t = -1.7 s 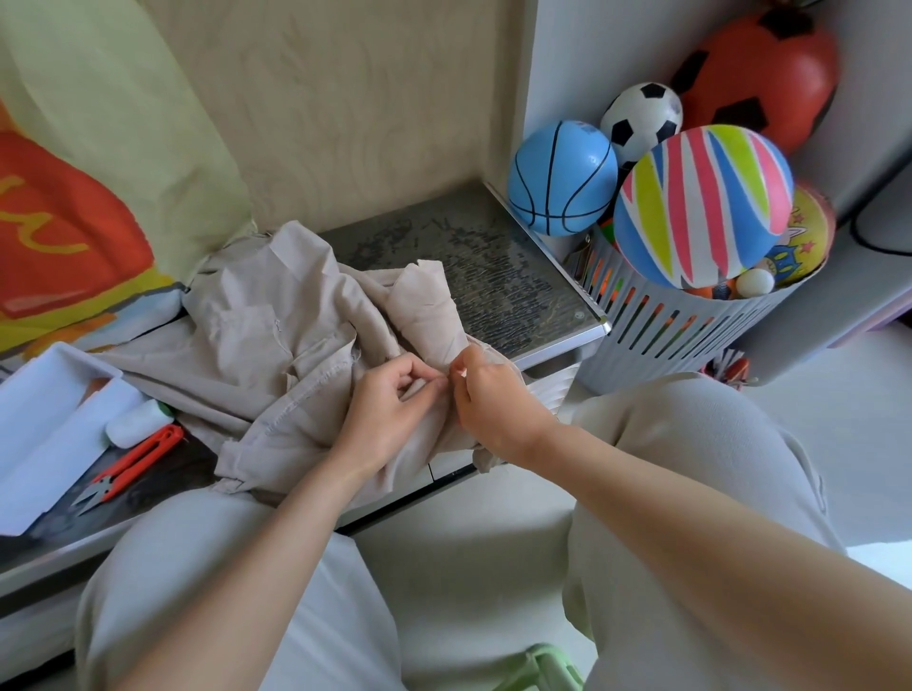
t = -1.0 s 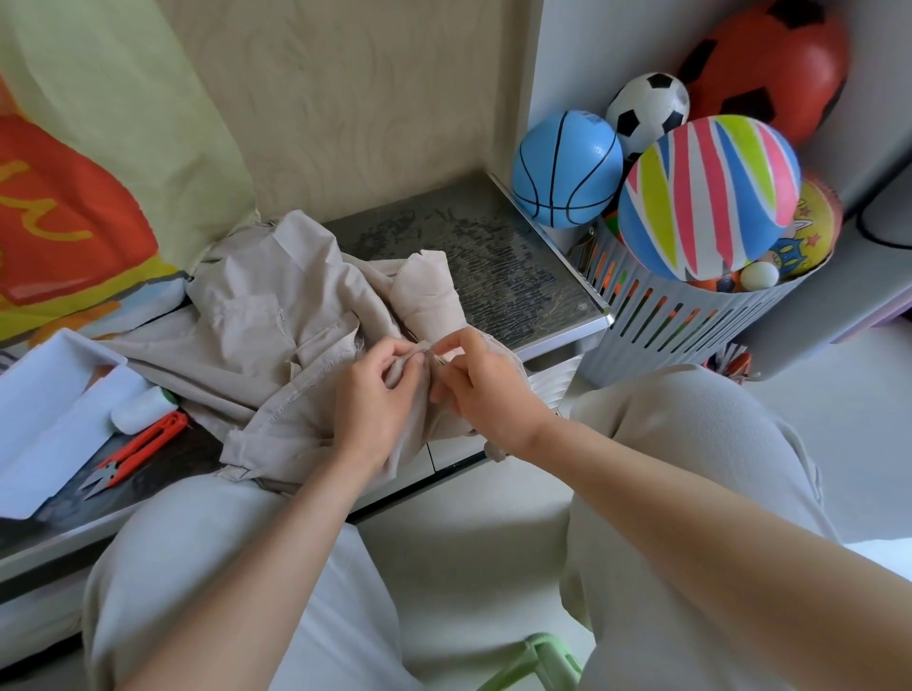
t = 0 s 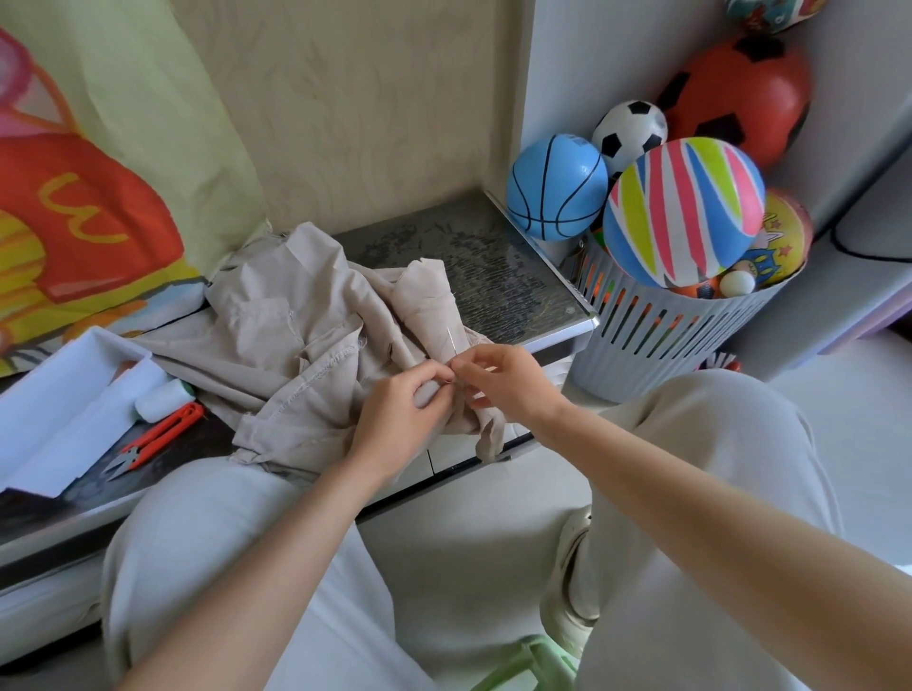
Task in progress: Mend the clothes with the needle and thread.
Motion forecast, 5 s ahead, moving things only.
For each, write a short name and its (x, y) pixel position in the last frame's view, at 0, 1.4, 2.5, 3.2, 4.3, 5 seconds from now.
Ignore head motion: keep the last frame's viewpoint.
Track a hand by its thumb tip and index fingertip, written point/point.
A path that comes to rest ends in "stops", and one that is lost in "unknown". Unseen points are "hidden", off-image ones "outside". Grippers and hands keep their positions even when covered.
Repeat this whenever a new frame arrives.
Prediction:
beige shirt: (321, 349) (338, 359) stops
sewing needle with white thread: (452, 341) (523, 376) (517, 410) (578, 430) (577, 419) (475, 444)
left hand: (454, 385)/(459, 380) (453, 438)/(461, 441) (459, 453)/(464, 454) (454, 458)/(465, 467) (461, 462)/(473, 469) (468, 458)/(467, 464)
right hand: (451, 359)/(445, 373) (525, 367)/(515, 391) (484, 434)/(489, 453) (558, 431)/(573, 453) (567, 421)/(567, 442) (490, 441)/(468, 446)

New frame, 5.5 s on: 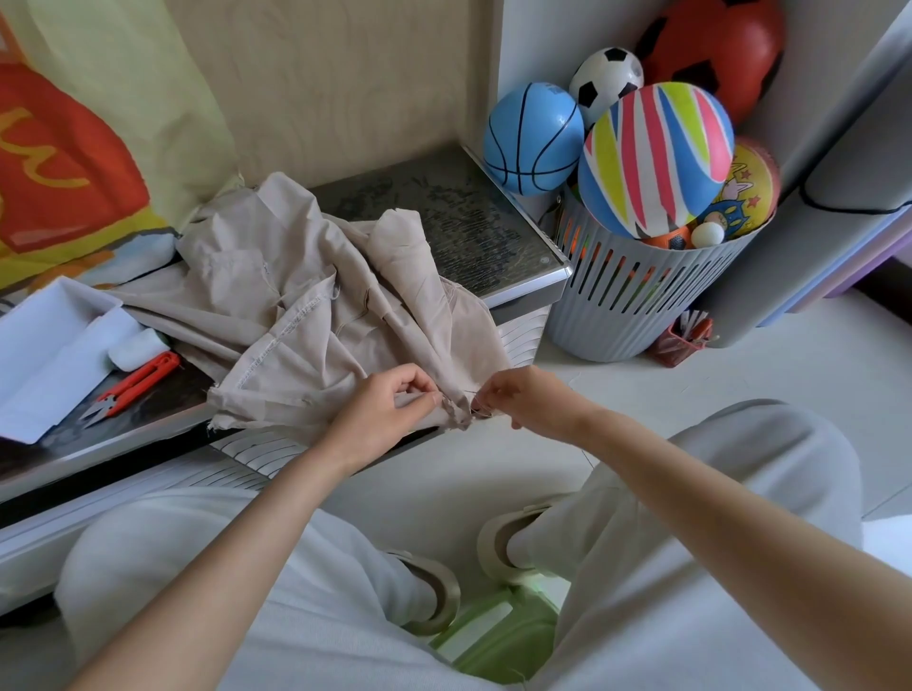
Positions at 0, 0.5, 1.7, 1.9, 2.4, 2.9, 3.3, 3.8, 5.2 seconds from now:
sewing needle with white thread: (476, 403) (521, 355) (461, 402) (458, 400) (453, 380) (450, 377) (451, 374) (438, 364) (481, 374)
left hand: (438, 395)/(437, 400) (447, 405)/(446, 410) (443, 394)/(442, 401) (442, 391)/(442, 398) (447, 377)/(456, 378) (441, 381)/(447, 381) (440, 377)/(450, 377) (439, 375)/(452, 373) (430, 378)/(431, 381)
right hand: (489, 394)/(474, 406) (538, 359)/(531, 374) (476, 392)/(461, 406) (471, 393)/(458, 406) (460, 382)/(456, 394) (457, 378)/(450, 387) (463, 380)/(459, 374) (439, 363)/(430, 370) (458, 384)/(462, 401)

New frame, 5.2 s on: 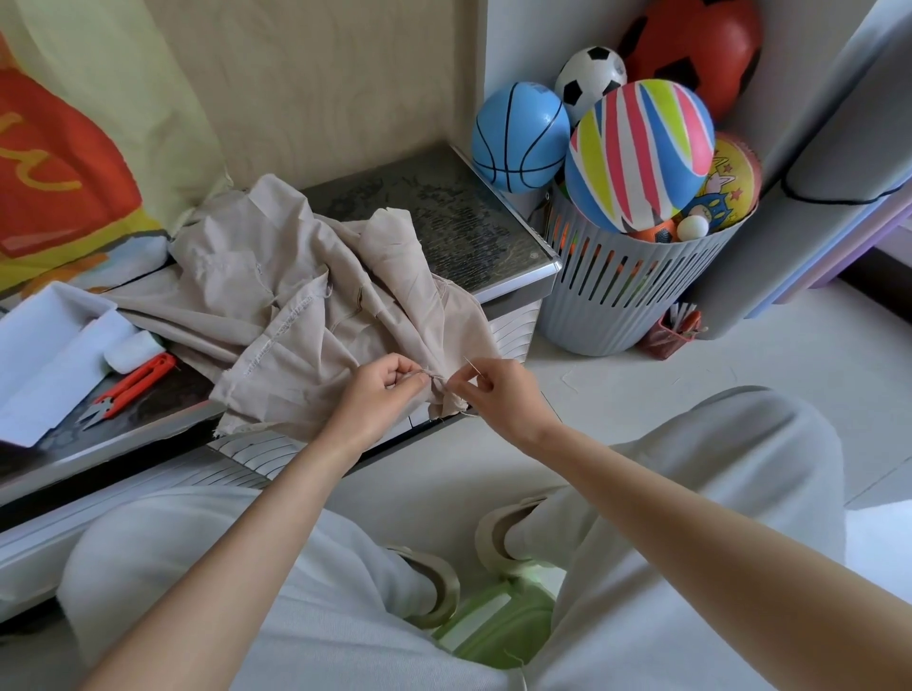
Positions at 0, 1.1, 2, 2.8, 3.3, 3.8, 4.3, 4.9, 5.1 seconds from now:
sewing needle with white thread: (473, 369) (441, 379) (507, 441) (437, 374) (439, 379) (442, 380) (471, 376) (447, 377) (447, 379)
right hand: (451, 379)/(456, 396) (440, 380)/(445, 391) (509, 441)/(518, 447) (444, 381)/(445, 390) (458, 386)/(452, 386) (446, 384)/(454, 410) (474, 370)/(470, 393) (459, 379)/(455, 393) (460, 380)/(459, 395)

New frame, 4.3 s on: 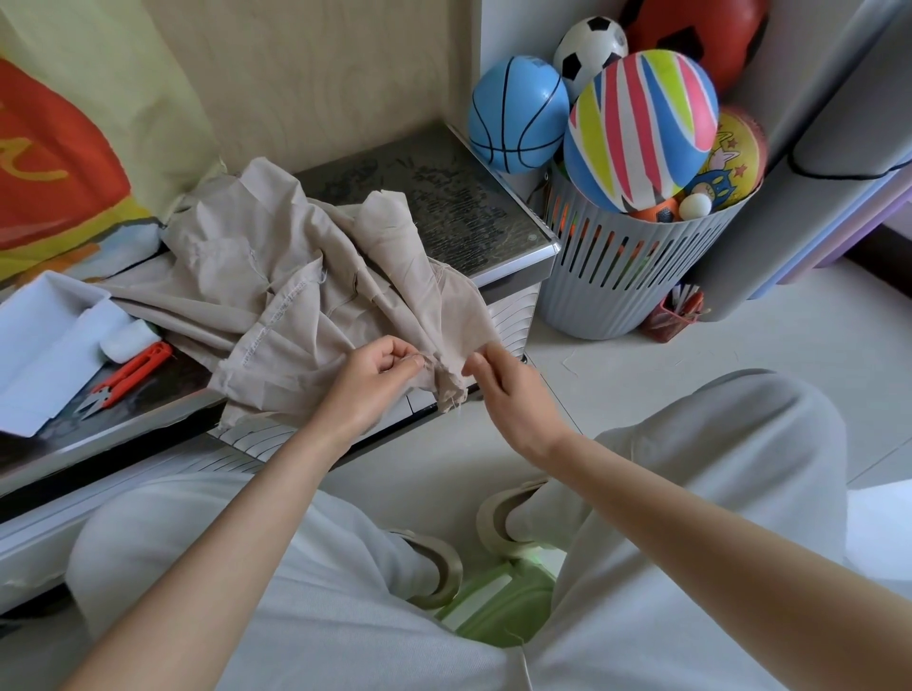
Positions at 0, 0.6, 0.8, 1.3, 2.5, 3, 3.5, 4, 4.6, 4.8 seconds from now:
sewing needle with white thread: (467, 359) (443, 361) (444, 362) (451, 360) (431, 364) (426, 353) (419, 343) (415, 344) (426, 349) (476, 312)
left hand: (419, 356)/(422, 361) (421, 370)/(421, 373) (422, 370)/(424, 378) (418, 366)/(421, 368) (424, 366)/(425, 368) (408, 345)/(409, 354) (423, 350)/(428, 359) (423, 358)/(422, 376) (433, 390)/(433, 394) (422, 407)/(423, 412)
right hand: (471, 352)/(467, 376) (456, 362)/(452, 376) (457, 363)/(456, 378) (478, 348)/(447, 352) (436, 365)/(430, 375) (445, 364)/(427, 369) (426, 367)/(429, 377) (433, 370)/(431, 387) (430, 345)/(427, 357) (470, 311)/(467, 323)

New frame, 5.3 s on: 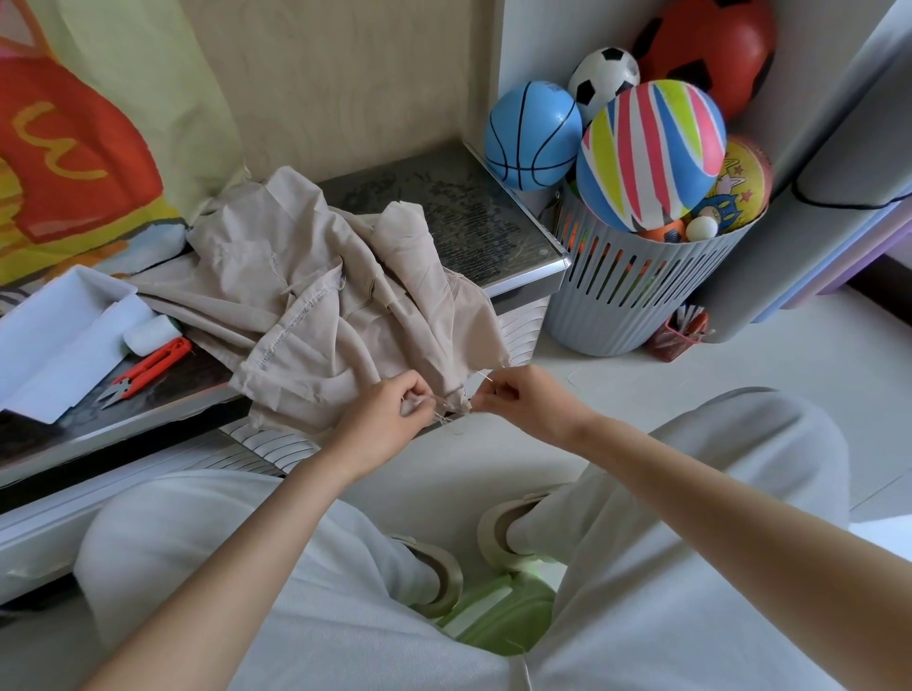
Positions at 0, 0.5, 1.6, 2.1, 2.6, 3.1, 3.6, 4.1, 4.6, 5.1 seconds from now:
sewing needle with white thread: (486, 379) (497, 354) (474, 406) (492, 374) (485, 393) (501, 354) (493, 368) (461, 333) (449, 338) (397, 334)
left hand: (432, 399)/(429, 406) (431, 413)/(429, 420) (433, 412)/(428, 417) (432, 420)/(433, 426) (433, 418)/(428, 425) (436, 422)/(431, 428) (439, 418)/(428, 423) (450, 420)/(440, 424) (420, 386)/(419, 402) (409, 379)/(405, 398)
right hand: (472, 400)/(480, 412) (473, 356)/(483, 379) (446, 416)/(455, 419) (462, 366)/(459, 382) (445, 402)/(449, 417) (482, 348)/(482, 367) (467, 372)/(476, 386) (446, 345)/(456, 357) (427, 343)/(448, 362) (399, 334)/(400, 355)

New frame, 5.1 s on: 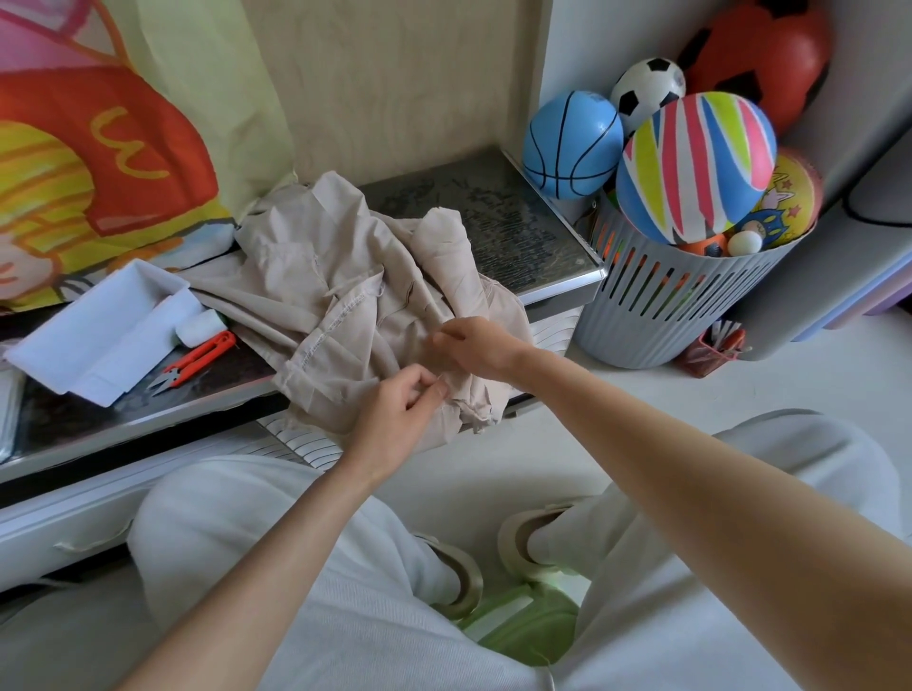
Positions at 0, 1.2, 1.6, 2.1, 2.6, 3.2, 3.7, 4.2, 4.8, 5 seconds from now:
sewing needle with white thread: (432, 338) (423, 361) (435, 356) (461, 372) (450, 372) (459, 370) (463, 381) (459, 371) (478, 369) (481, 374)
left hand: (443, 382)/(438, 401) (409, 361)/(416, 380) (403, 347)/(415, 365) (455, 383)/(467, 384) (430, 366)/(432, 383) (452, 374)/(449, 378) (467, 381)/(458, 393) (456, 370)/(459, 382) (447, 371)/(462, 375) (442, 366)/(456, 378)
right hand: (433, 338)/(434, 358) (490, 393)/(491, 396) (466, 388)/(491, 411) (473, 371)/(484, 398) (472, 371)/(498, 397) (473, 362)/(492, 392) (477, 370)/(498, 398) (459, 370)/(468, 396) (490, 353)/(488, 371) (484, 354)/(489, 369)

